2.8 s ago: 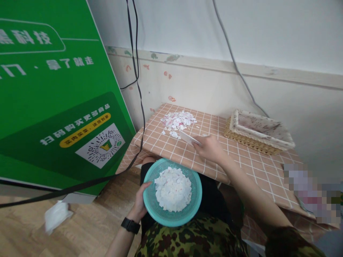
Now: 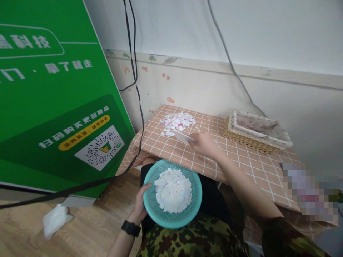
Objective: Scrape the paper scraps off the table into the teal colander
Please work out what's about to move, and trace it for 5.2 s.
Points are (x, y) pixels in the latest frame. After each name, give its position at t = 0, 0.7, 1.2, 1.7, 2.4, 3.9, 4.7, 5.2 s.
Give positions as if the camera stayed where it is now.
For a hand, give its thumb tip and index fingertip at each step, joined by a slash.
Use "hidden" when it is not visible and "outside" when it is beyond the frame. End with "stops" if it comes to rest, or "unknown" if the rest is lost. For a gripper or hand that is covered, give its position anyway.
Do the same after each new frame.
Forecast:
white scraper card: (184, 138) (178, 145) (168, 148) (206, 143) (203, 135) (187, 128) (185, 125) (189, 128)
right hand: (192, 141)/(193, 144) (184, 153)/(178, 146) (170, 160)/(166, 149) (210, 152)/(205, 140) (205, 141)/(203, 132) (191, 125)/(191, 126) (191, 125)/(190, 124) (194, 127)/(192, 127)

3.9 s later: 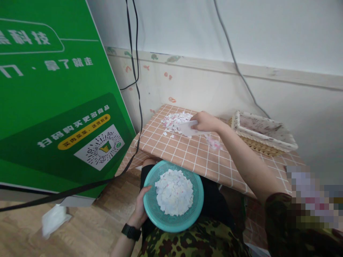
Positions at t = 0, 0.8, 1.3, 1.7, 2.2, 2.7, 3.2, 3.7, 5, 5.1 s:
white scraper card: (189, 128) (187, 126) (191, 129) (193, 128) (193, 125) (194, 127) (203, 132) (200, 132) (208, 158) (208, 153)
small cluster of paper scraps: hidden (187, 135) (188, 136) (188, 136) (188, 136) (189, 137) (193, 142) (193, 142) (193, 150) (192, 151)
right hand: (194, 126)/(193, 127) (194, 125)/(192, 125) (197, 128)/(194, 128) (200, 127)/(198, 128) (199, 126)/(197, 126) (201, 127)/(199, 127) (207, 131)/(205, 130) (204, 132)/(202, 131) (211, 161)/(204, 156) (213, 158)/(208, 154)

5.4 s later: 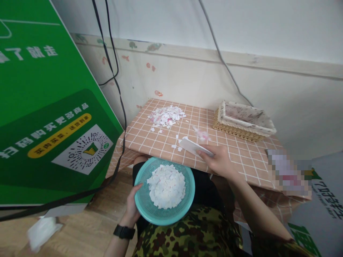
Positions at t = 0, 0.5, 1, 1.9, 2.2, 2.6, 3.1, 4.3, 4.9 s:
white scraper card: (194, 148) (195, 152) (193, 152) (190, 154) (176, 137) (193, 156) (177, 133) (190, 131) (201, 140)
right hand: (200, 152)/(195, 150) (202, 157)/(196, 155) (199, 158)/(193, 154) (195, 155)/(189, 152) (182, 140)/(179, 141) (200, 158)/(190, 155) (187, 133)/(176, 133) (196, 132)/(194, 133) (206, 142)/(203, 140)

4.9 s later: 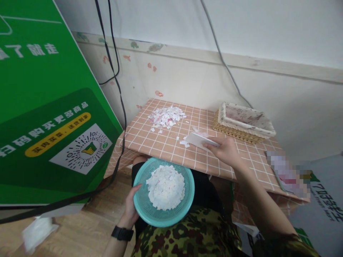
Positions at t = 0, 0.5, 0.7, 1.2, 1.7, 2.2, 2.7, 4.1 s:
white scraper card: (201, 141) (197, 141) (195, 139) (196, 140) (198, 138) (199, 135) (200, 135) (195, 126)
left hand: (143, 186)/(145, 184) (144, 186)/(146, 183) (143, 187)/(146, 184) (143, 186)/(146, 183) (143, 186)/(146, 184) (143, 187)/(145, 185) (146, 187)/(148, 185) (149, 181)/(152, 181)
right hand: (206, 143)/(203, 141) (204, 144)/(200, 143) (200, 141)/(197, 139) (201, 143)/(198, 142) (204, 140)/(199, 138) (204, 138)/(200, 136) (205, 137)/(201, 136) (199, 127)/(198, 130)

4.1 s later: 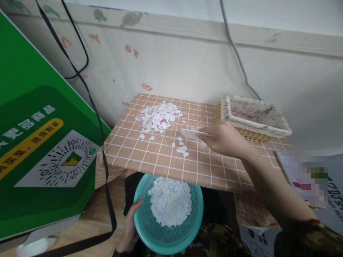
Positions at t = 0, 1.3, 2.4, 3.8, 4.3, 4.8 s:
white scraper card: (196, 134) (196, 134) (201, 142) (198, 166) (187, 166) (188, 150)
small cluster of paper scraps: (182, 148) (182, 148) (182, 148) (179, 156) stops
right hand: (201, 136)/(200, 139) (202, 134)/(206, 139) (208, 143)/(203, 141) (205, 170)/(193, 161) (200, 173)/(188, 165) (199, 153)/(192, 152)

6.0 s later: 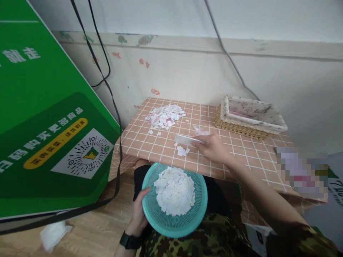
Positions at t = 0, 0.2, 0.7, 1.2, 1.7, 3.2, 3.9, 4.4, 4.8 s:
teal plastic colander: (175, 200) (175, 200) (175, 199) (172, 197) (171, 197) (169, 196) stops
white scraper card: (188, 141) (192, 142) (198, 157) (186, 169) (185, 156) (168, 128) (177, 126) (185, 128) (180, 131)
small cluster of paper scraps: (182, 151) (182, 151) (180, 155) (176, 154) (174, 156) hidden hidden hidden hidden
right hand: (194, 142)/(191, 144) (201, 146)/(196, 146) (208, 163)/(199, 157) (197, 171)/(188, 168) (194, 162)/(184, 156) (174, 127)/(171, 125) (180, 124)/(181, 124) (189, 131)/(188, 130) (186, 133)/(184, 133)

